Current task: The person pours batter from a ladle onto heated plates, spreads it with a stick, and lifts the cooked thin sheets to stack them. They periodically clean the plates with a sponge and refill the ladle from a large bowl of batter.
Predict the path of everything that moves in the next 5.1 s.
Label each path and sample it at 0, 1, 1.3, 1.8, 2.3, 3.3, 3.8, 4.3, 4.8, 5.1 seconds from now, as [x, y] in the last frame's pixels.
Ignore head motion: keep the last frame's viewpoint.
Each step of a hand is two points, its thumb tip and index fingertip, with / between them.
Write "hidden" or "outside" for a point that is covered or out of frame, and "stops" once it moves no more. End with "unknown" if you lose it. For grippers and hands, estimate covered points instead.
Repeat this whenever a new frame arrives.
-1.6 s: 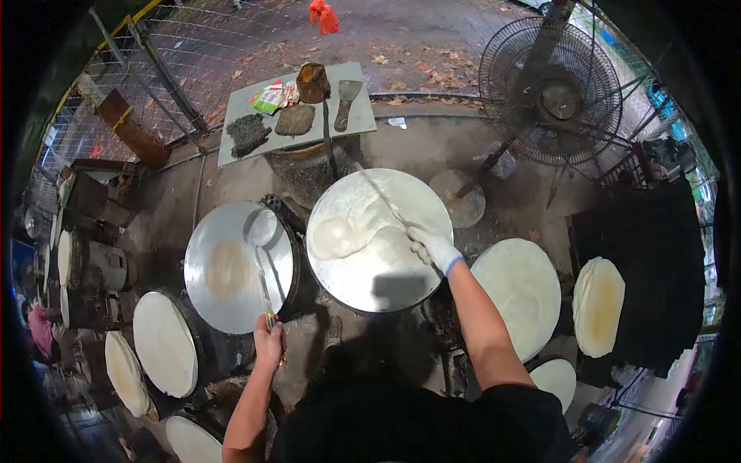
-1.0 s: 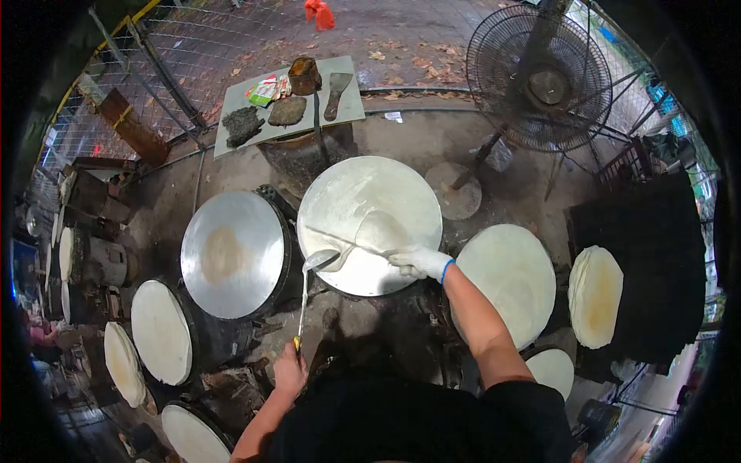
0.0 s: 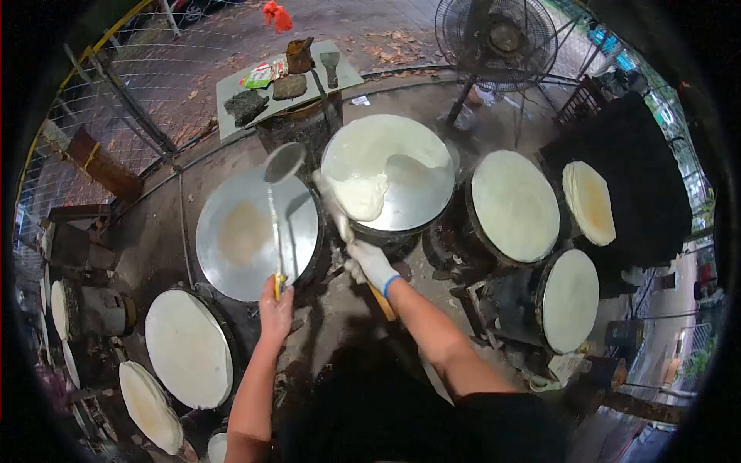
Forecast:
long-handled metal ladle: [273, 211] [258, 303] [333, 276] [383, 260] [387, 260] [400, 241] [401, 209] [416, 214] [262, 203] [258, 213]
flat spreading stick with wooden handle: [345, 234] [387, 258] [443, 234] [446, 243] [462, 203] [445, 163] [425, 227] [427, 229] [379, 202] [300, 217]
left hand: [288, 289]/[281, 280] [293, 360]/[292, 352] [363, 352]/[360, 340] [410, 325]/[403, 315] [400, 319]/[396, 311] [408, 278]/[407, 286] [415, 241]/[412, 243] [414, 256]/[415, 259] [299, 264]/[293, 263] [266, 251]/[258, 245]
right hand: [358, 248]/[354, 245] [400, 269]/[397, 271] [454, 256]/[451, 256] [467, 259]/[463, 258] [466, 216]/[462, 206] [450, 182]/[444, 185] [437, 240]/[429, 236] [440, 234]/[432, 225] [398, 226]/[394, 214] [320, 245]/[324, 230]

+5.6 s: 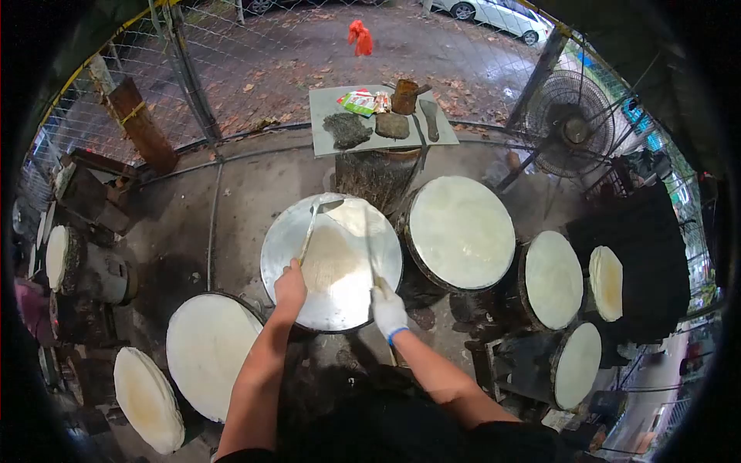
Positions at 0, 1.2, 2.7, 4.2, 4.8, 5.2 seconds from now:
long-handled metal ladle: [309, 233] [260, 281] [250, 394] [263, 447] [272, 454] [310, 447]
flat spreading stick with wooden handle: [374, 264] [343, 254] [350, 263] [332, 357] [341, 356] [391, 338]
left hand: [297, 277]/[295, 266] [244, 332]/[244, 312] [301, 414]/[294, 407] outside outside outside
right hand: [377, 287]/[381, 276] [363, 266]/[359, 261] [371, 249]/[376, 255] [336, 370]/[332, 362] [356, 373]/[357, 367] [407, 357]/[403, 354]

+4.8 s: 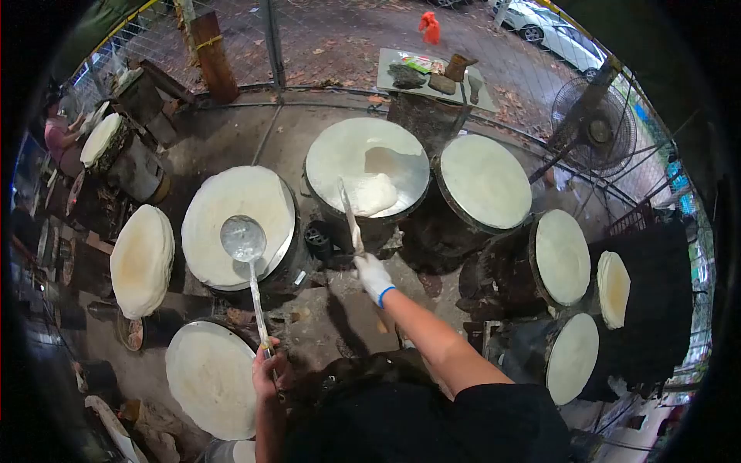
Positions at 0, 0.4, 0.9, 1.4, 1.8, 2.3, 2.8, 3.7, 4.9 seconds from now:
long-handled metal ladle: [254, 284] [300, 270] [394, 227] [379, 218] [376, 237] [402, 227] [390, 228] [394, 193] outside
flat spreading stick with wooden handle: [355, 234] [406, 227] [430, 189] [427, 157] [420, 180] [420, 171] [420, 152] [407, 203] [153, 342]
left hand: [272, 355]/[275, 340] [326, 338]/[325, 323] [423, 282]/[417, 272] [407, 275]/[401, 269] [389, 283]/[388, 277] [410, 264]/[413, 264] [403, 259]/[403, 261] [405, 227]/[406, 229] outside
right hand: [364, 254]/[365, 255] [416, 248]/[412, 252] [443, 206]/[440, 212] [432, 173]/[432, 167] [434, 199]/[429, 192] [436, 181]/[428, 178] [428, 165]/[428, 176] [426, 205]/[418, 202] [177, 356]/[182, 347]

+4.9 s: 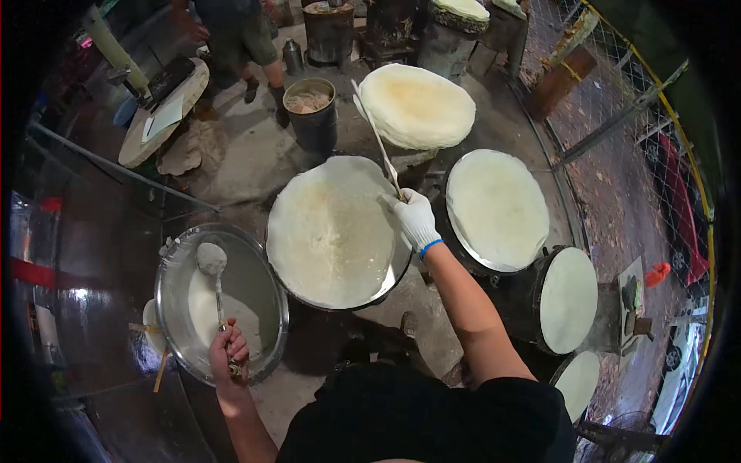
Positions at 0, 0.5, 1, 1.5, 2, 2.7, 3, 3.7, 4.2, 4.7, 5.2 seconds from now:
long-handled metal ladle: [219, 296] [296, 260] [365, 235] [298, 259] [268, 271] [287, 265] [284, 342] [300, 451] [316, 434] [308, 431] [284, 426]
flat spreading stick with wooden handle: [387, 162] [569, 216] [555, 220] [572, 102] outside [395, 129] [295, 377] outside [354, 448] [345, 446] [320, 453]
thin round cooked sheet: [336, 233] [494, 200] [491, 208] [515, 168] [457, 69] [415, 103] stops
left hand: [227, 328]/[231, 319] [290, 297]/[303, 288] [354, 275]/[365, 268] [296, 298]/[304, 289] [279, 303]/[284, 295] [302, 313]/[306, 303] [294, 390]/[311, 380] outside/[326, 460] [335, 450]/[339, 443] [328, 448]/[333, 441] [318, 442]/[321, 437]
right hand: [388, 200]/[393, 200] [550, 221]/[546, 224] [543, 234]/[546, 237] [568, 156]/[567, 153] [483, 28]/[481, 24] [413, 142]/[411, 130] [319, 365]/[300, 337] [355, 357]/[361, 358] [364, 287]/[366, 287] [361, 292]/[363, 292] [322, 442]/[311, 431]

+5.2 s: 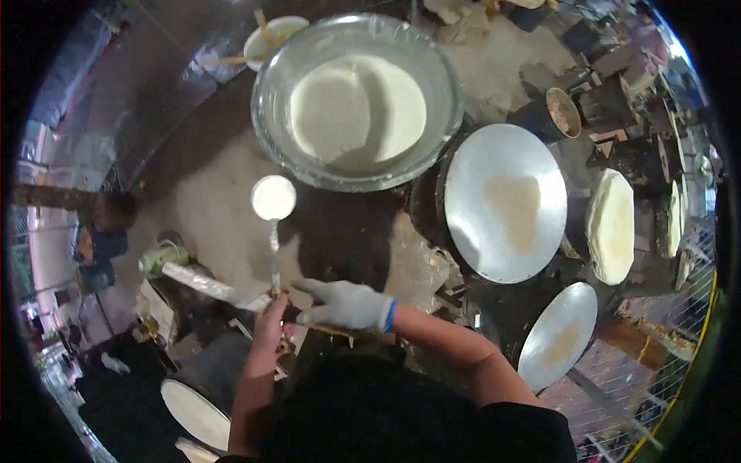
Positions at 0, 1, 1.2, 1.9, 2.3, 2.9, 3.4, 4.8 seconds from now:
long-handled metal ladle: [274, 241] [294, 106] [317, 47] [346, 104] outside [512, 94] [561, 410] [595, 336]
flat spreading stick with wooden handle: [272, 308] [344, 133] [376, 91] [361, 130] [393, 36] [528, 205] [536, 385] [556, 376]
left hand: [280, 294]/[286, 293] [283, 134]/[279, 135] [292, 84]/[287, 86] [335, 122]/[324, 121] [318, 15]/[312, 22] [423, 154]/[421, 145] [549, 407]/[546, 405] [581, 318]/[588, 318]
right hand: [308, 312]/[303, 283] [354, 147]/[353, 147] [381, 114]/[385, 110] [361, 131]/[358, 134] [386, 50]/[391, 56] [507, 247]/[513, 227] [518, 402]/[524, 391] [547, 383]/[543, 378]

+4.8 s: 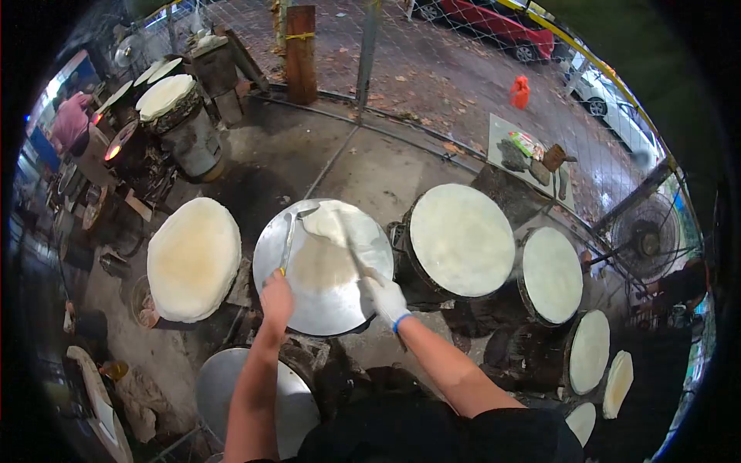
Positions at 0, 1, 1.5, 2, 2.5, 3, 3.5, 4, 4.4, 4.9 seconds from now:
long-handled metal ladle: [289, 237] [243, 280] [226, 306] [247, 330] [318, 352] [328, 352] [258, 369] [223, 456] outside [330, 433]
flat spreading stick with wooden handle: [358, 264] [327, 262] [330, 240] [313, 268] [329, 284] [366, 252] [335, 357] [316, 357] [359, 350] [395, 315]
left hand: [283, 286]/[278, 274] [251, 345]/[241, 331] [266, 350]/[264, 349] [295, 368]/[288, 366] [363, 398]/[348, 394] [368, 405]/[352, 399] [300, 427]/[289, 418] outside outside outside/[370, 460]
right hand: [370, 283]/[369, 276] [347, 274]/[342, 274] [344, 257]/[339, 253] [338, 265]/[338, 270] [359, 272]/[348, 272] [385, 266]/[381, 269] [350, 367]/[343, 363] [321, 370]/[325, 361] [356, 368]/[357, 361] [413, 332]/[410, 325]

